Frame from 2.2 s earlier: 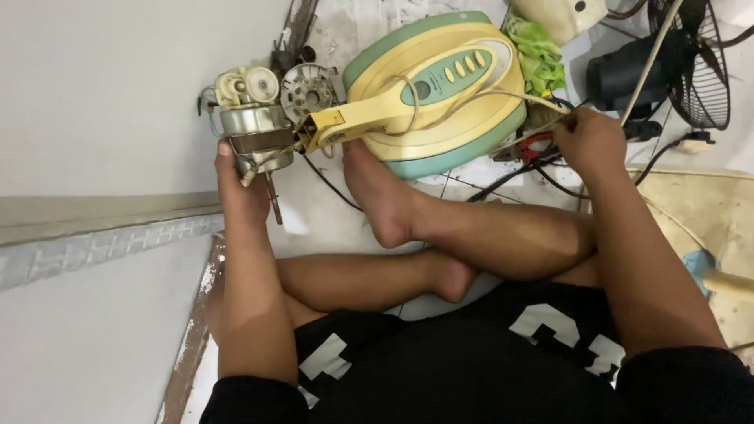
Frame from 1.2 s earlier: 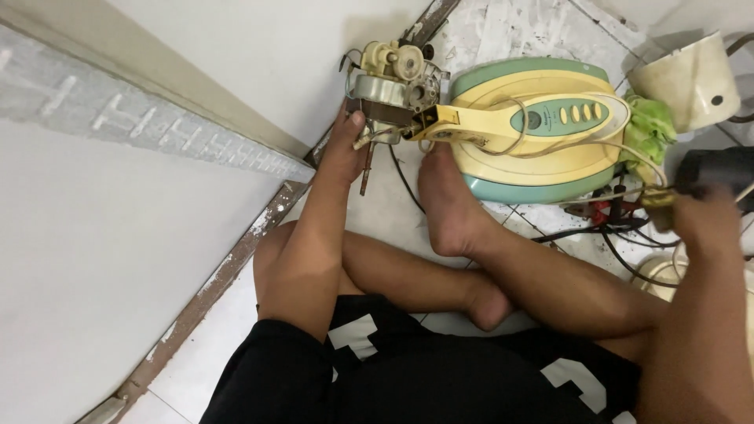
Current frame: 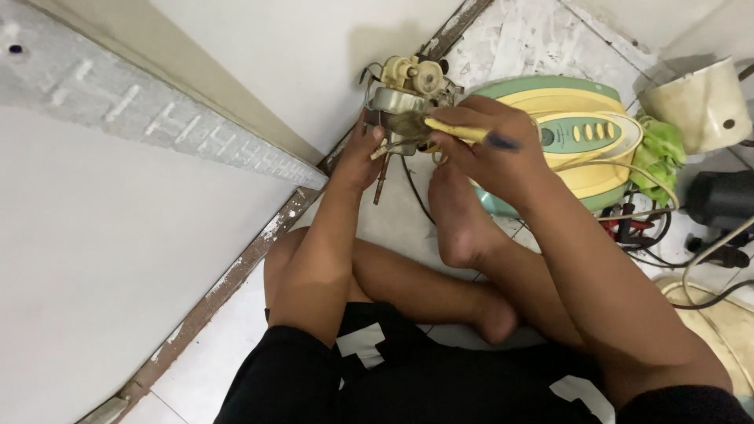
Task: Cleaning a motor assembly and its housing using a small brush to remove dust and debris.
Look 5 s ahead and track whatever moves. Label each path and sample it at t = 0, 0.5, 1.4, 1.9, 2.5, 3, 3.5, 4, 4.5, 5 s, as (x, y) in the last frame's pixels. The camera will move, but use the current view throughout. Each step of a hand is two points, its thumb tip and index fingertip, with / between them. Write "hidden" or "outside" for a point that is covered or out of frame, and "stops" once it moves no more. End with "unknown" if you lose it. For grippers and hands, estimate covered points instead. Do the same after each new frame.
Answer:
yellow paintbrush with blue tip: (454, 130) (477, 111) (430, 33) (451, 74) (525, 60) (533, 50) (451, 33) outside outside (543, 123)
left hand: (385, 119)/(374, 94) (390, 112)/(375, 97) (381, 128)/(389, 99) (378, 129)/(387, 98) (377, 131)/(394, 104) (376, 132)/(392, 103) (380, 134)/(390, 107) (381, 136)/(386, 105) (383, 132)/(394, 101) (379, 121)/(373, 89)
right hand: (434, 138)/(436, 117) (466, 128)/(470, 105) (428, 59)/(465, 47) (449, 92)/(445, 76) (497, 68)/(497, 54) (504, 58)/(490, 60) (429, 54)/(428, 37) (398, 20)/(396, 11) (438, 6)/outside (525, 114)/(510, 112)

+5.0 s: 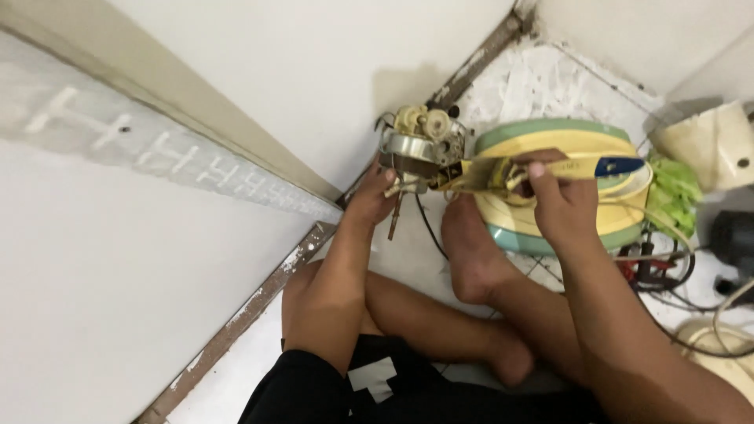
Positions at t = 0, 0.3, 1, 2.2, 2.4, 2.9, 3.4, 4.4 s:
yellow paintbrush with blue tip: (551, 171) (526, 158) (505, 160) (584, 202) (579, 200) (598, 195) (606, 189) (474, 158)
left hand: (396, 165)/(391, 136) (396, 171)/(394, 141) (404, 165)/(403, 137) (399, 174)/(408, 143) (399, 174)/(410, 145) (401, 176)/(411, 146) (400, 175)/(413, 146) (403, 165)/(397, 141)
right hand: (533, 163)/(519, 160) (500, 163)/(509, 148) (501, 161)/(503, 154) (591, 223)/(583, 197) (586, 216)/(582, 187) (605, 208)/(608, 183) (609, 203)/(613, 182) (485, 173)/(480, 154)

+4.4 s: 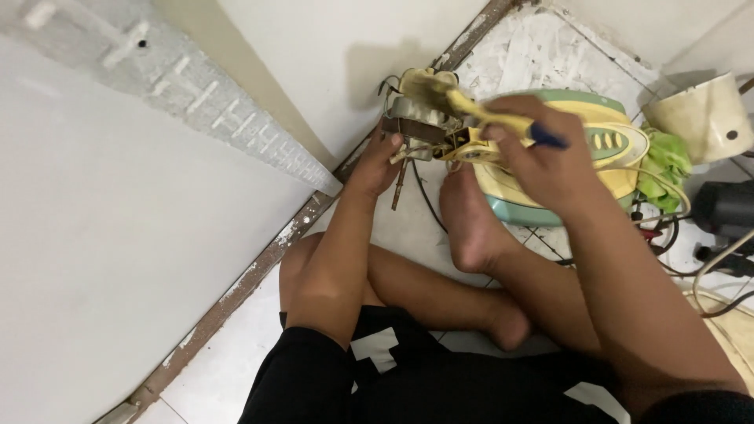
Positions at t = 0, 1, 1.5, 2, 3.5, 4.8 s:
yellow paintbrush with blue tip: (485, 115) (475, 150) (484, 158) (531, 167) (521, 221) (530, 252)
left hand: (405, 128)/(396, 104) (396, 137)/(400, 109) (396, 131)/(404, 109) (397, 135)/(391, 107) (393, 134)/(383, 110) (408, 182)/(409, 175)
right hand: (497, 132)/(492, 111) (486, 171)/(482, 155) (492, 169)/(487, 157) (539, 186)/(536, 165) (527, 253)/(524, 228) (533, 285)/(535, 258)

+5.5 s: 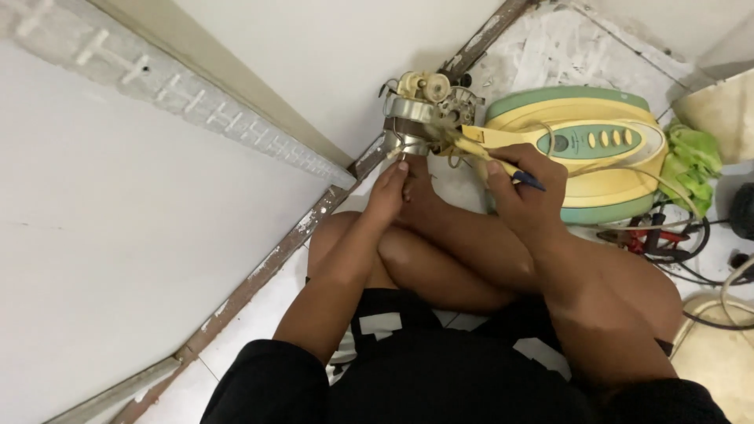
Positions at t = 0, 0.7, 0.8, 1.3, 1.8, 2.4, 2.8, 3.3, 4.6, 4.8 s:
yellow paintbrush with blue tip: (483, 154) (469, 140) (454, 140) (467, 142) (474, 140) (501, 124) (503, 129) (554, 107) (579, 98) (579, 98)
left hand: (402, 161)/(413, 180) (395, 159)/(403, 179) (396, 160)/(405, 180) (398, 160)/(412, 174) (404, 162)/(410, 168) (400, 158)/(407, 162) (393, 152)/(405, 160) (395, 161)/(405, 159) (393, 180)/(395, 179) (394, 179)/(395, 177)
right hand: (489, 165)/(487, 155) (475, 152)/(476, 140) (466, 157)/(466, 142) (479, 151)/(480, 144) (481, 153)/(481, 141) (512, 134)/(509, 125) (516, 132)/(511, 124) (577, 129)/(575, 115) (609, 111)/(604, 103) (609, 110)/(603, 103)

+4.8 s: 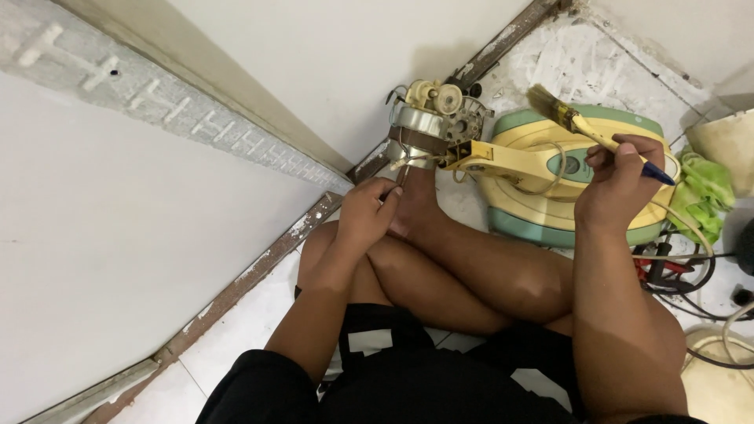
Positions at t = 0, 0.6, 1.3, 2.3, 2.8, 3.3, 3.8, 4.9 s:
yellow paintbrush with blue tip: (598, 135) (572, 137) (501, 170) (491, 173) (511, 172) (465, 174) (503, 181) (549, 198)
left hand: (395, 194)/(396, 192) (397, 198)/(397, 189) (410, 198)/(411, 195) (417, 200)/(412, 197) (391, 190)/(404, 190) (394, 188)/(401, 192) (397, 187)/(405, 189) (377, 184)/(398, 191)
right hand: (629, 152)/(624, 145) (593, 159)/(592, 146) (502, 188)/(503, 173) (505, 175)/(503, 174) (530, 187)/(526, 176) (481, 189)/(485, 179) (510, 176)/(510, 177) (577, 216)/(573, 206)

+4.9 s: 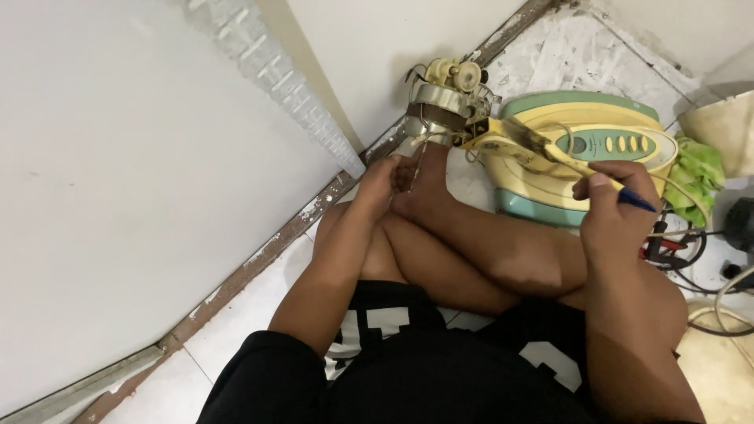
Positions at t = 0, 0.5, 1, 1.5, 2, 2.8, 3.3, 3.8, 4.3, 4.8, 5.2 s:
yellow paintbrush with blue tip: (574, 164) (572, 168) (568, 175) (570, 173) (572, 183) (489, 204) (465, 169) (451, 168) (455, 197) (537, 208) (533, 202)
metal fan motor assembly: (438, 106) (438, 99) (435, 113) (455, 103) (451, 128) (449, 121) (446, 123) (439, 116) (439, 119) (453, 122) (461, 118)
left hand: (395, 157)/(416, 165) (419, 184)/(429, 167) (449, 178)/(445, 159) (484, 113)/(468, 86) (463, 97)/(462, 82) (456, 118)/(458, 105) (458, 113)/(459, 105) (454, 119)/(457, 93) (456, 120)/(458, 93) (474, 121)/(469, 101) (475, 116)/(472, 107)
right hand: (601, 180)/(598, 171) (598, 188)/(595, 177) (590, 189)/(590, 178) (587, 190)/(590, 180) (595, 190)/(587, 185) (490, 194)/(489, 156) (459, 141)/(469, 112) (451, 157)/(458, 112) (453, 201)/(459, 152) (534, 207)/(542, 170) (525, 201)/(544, 167)

